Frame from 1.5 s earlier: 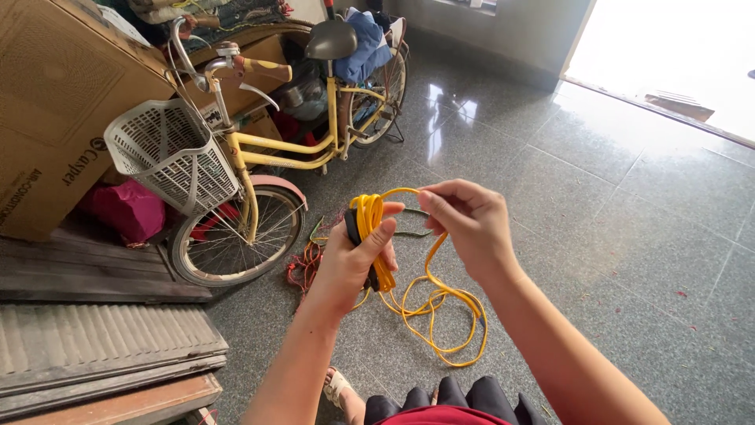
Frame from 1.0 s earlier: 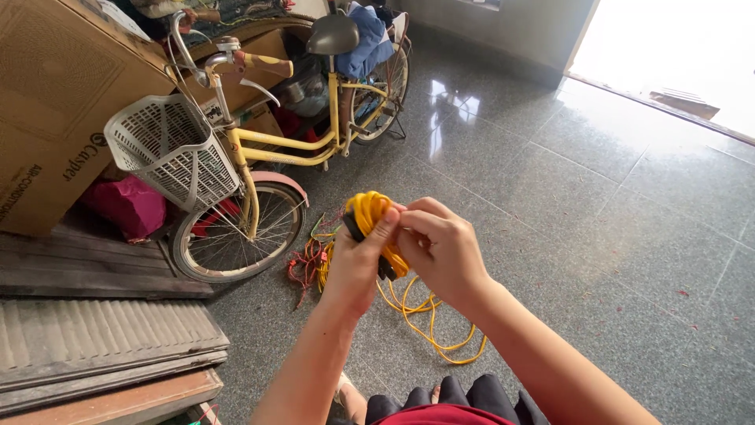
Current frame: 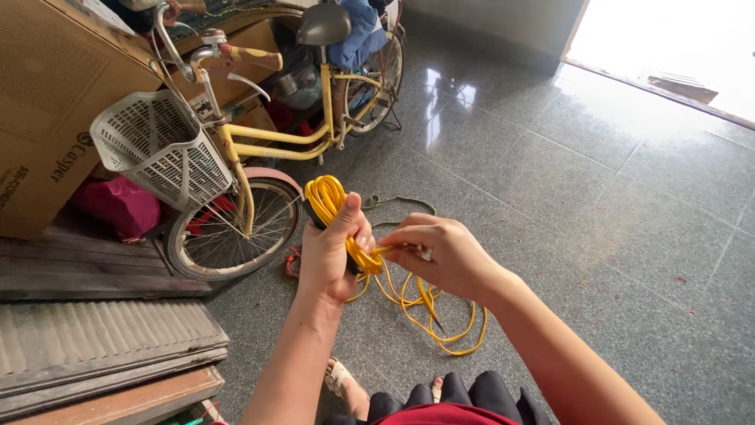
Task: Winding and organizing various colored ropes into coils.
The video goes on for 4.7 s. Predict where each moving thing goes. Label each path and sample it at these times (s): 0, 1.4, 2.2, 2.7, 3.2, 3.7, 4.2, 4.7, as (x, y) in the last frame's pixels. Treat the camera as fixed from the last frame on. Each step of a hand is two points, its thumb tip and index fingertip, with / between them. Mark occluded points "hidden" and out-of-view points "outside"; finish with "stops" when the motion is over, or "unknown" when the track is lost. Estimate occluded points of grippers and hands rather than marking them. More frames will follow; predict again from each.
yellow cord bundle with black block: (342, 224) (317, 226) (260, 229) (274, 281) (278, 281) (287, 280) (246, 298) (256, 243)
left hand: (352, 199)/(347, 214) (324, 247)/(321, 252) (291, 245)/(287, 245) (271, 309)/(286, 284) (289, 294)/(290, 273) (286, 307)/(295, 296) (239, 300)/(289, 297) (252, 246)/(265, 258)
right hand: (393, 254)/(381, 236) (325, 241)/(307, 199) (249, 272)/(255, 260) (268, 255)/(271, 251) (262, 303)/(268, 277) (298, 289)/(294, 266) (265, 278)/(271, 277) (281, 260)/(292, 206)

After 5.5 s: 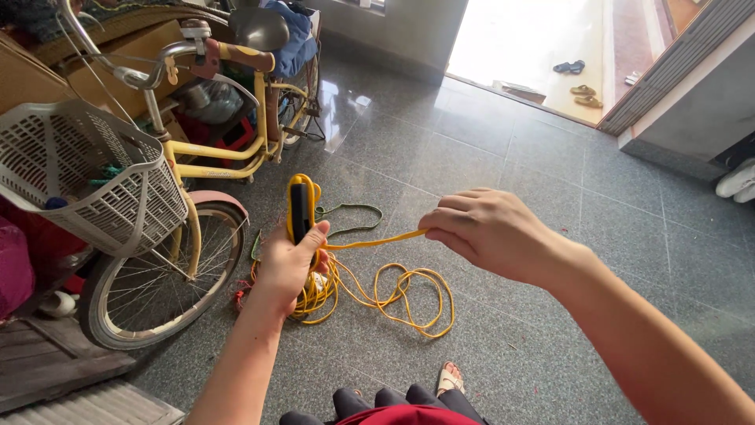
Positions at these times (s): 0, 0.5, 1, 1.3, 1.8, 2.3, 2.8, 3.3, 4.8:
yellow cord bundle with black block: (303, 222) (415, 286) (343, 219) (345, 220) (345, 211) (360, 213) (373, 226) (372, 224) (400, 228)
left hand: (324, 225)/(320, 235) (406, 323)/(404, 312) (357, 235)/(354, 235) (357, 235)/(354, 223) (355, 228)/(353, 221) (369, 236)/(354, 214) (380, 262)/(370, 213) (383, 246)/(367, 222) (405, 253)/(395, 226)
right hand: (428, 235)/(425, 226) (393, 221)/(391, 212) (378, 252)/(390, 249) (384, 260)/(395, 250) (369, 253)/(359, 238) (367, 249)/(368, 237) (378, 245)/(388, 224) (383, 244)/(387, 225) (423, 233)/(412, 236)

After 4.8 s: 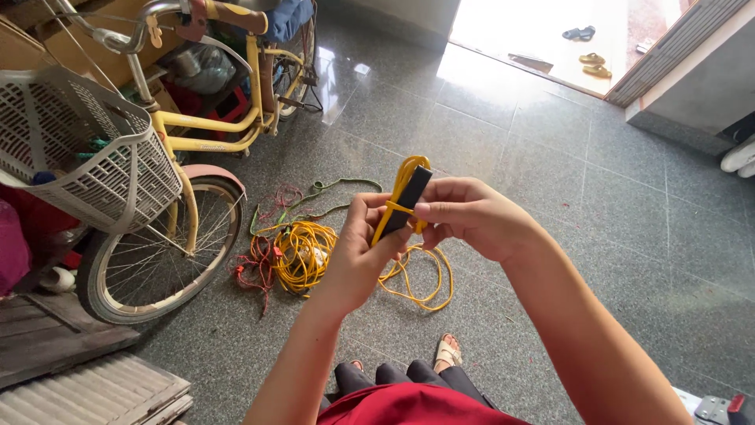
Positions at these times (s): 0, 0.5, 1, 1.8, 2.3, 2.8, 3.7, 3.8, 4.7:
yellow cord bundle with black block: (401, 203) (396, 195) (394, 209) (398, 222) (385, 245) (374, 247) (365, 234) (360, 235) (380, 216)
left hand: (406, 229)/(396, 202) (395, 218)/(388, 193) (405, 233)/(388, 209) (415, 238)/(395, 204) (392, 242)/(400, 234) (385, 245)/(392, 241) (391, 253)/(382, 233) (383, 252)/(376, 237) (380, 217)/(392, 199)
right hand: (425, 208)/(414, 212) (434, 185)/(415, 187) (407, 228)/(400, 213) (405, 223)/(405, 216) (396, 236)/(394, 226) (404, 244)/(402, 239) (378, 251)/(390, 256) (377, 251)/(387, 258) (442, 173)/(418, 196)

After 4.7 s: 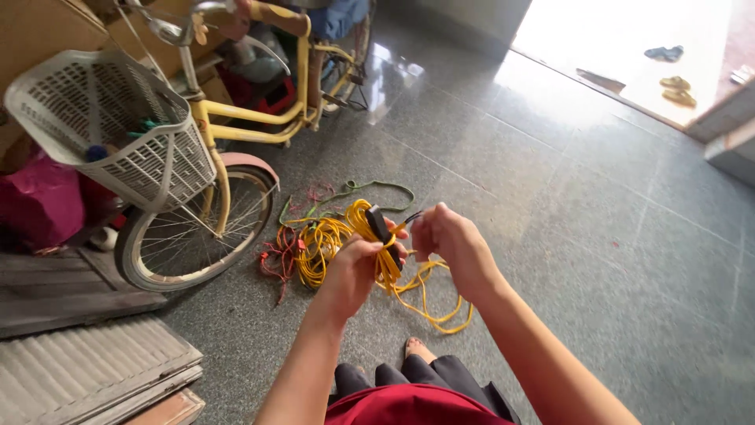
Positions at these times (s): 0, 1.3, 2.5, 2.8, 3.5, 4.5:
yellow cord bundle with black block: (377, 240) (202, 141) (154, 157) stops
left hand: (375, 243)/(392, 226) (158, 162)/(176, 156) (214, 148)/(233, 143) (306, 197)/(317, 194) (345, 237)/(352, 240) (335, 240)/(338, 244)
right hand: (448, 207)/(420, 226) (208, 117)/(208, 137) (267, 128)/(261, 133) (384, 186)/(378, 188) (417, 233)/(410, 235) (358, 235)/(354, 223)

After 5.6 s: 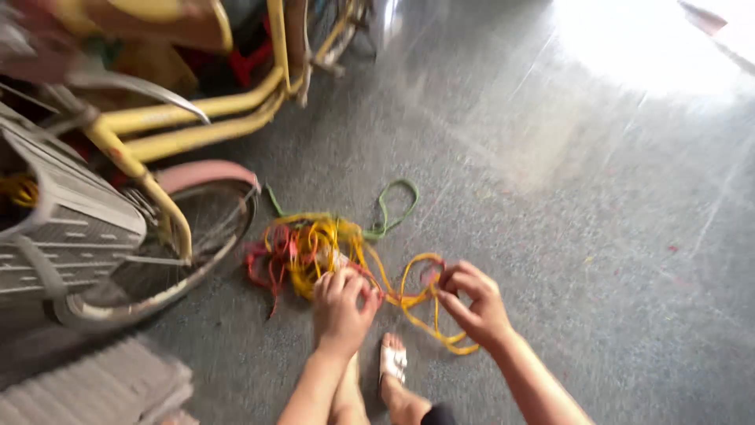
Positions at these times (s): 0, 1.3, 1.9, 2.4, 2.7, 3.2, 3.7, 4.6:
thin red cord: (407, 289) outside outside (219, 334) (346, 305) (284, 352) (271, 316) outside
right hand: (441, 295)/(449, 295) outside (226, 387)/(204, 370) outside/(398, 401) (508, 315)/(473, 289) outside outside outside

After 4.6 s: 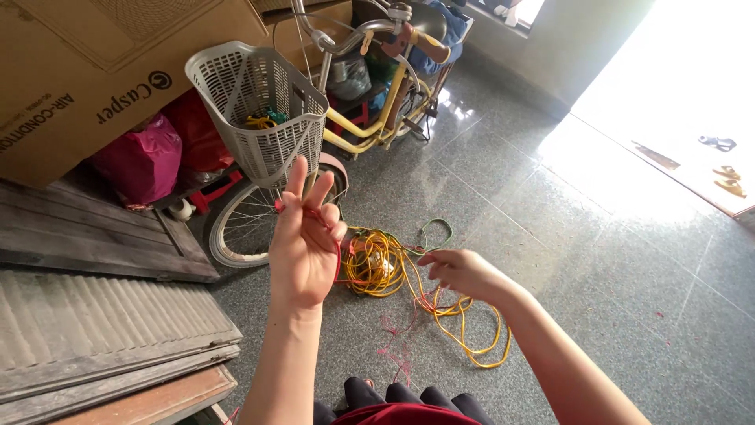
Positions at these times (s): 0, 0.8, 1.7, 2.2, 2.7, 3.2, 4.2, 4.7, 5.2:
thin red cord: (354, 277) (400, 236) (338, 281) (400, 253) (403, 235) (401, 227) (370, 206) (348, 235) (385, 251)
left hand: (284, 198)/(300, 162) (404, 270)/(412, 283) (269, 199)/(273, 169) (385, 250)/(396, 295) (364, 240)/(375, 269) (361, 237)/(387, 241) (301, 204)/(337, 178) (302, 194)/(293, 180) (374, 231)/(376, 198)
right hand: (439, 270)/(423, 267) (410, 233)/(397, 243) (399, 292)/(393, 285) (410, 242)/(411, 239) (418, 234)/(409, 246) (418, 240)/(403, 230) (409, 245)/(396, 235) (405, 283)/(397, 274) (407, 289)/(395, 286)

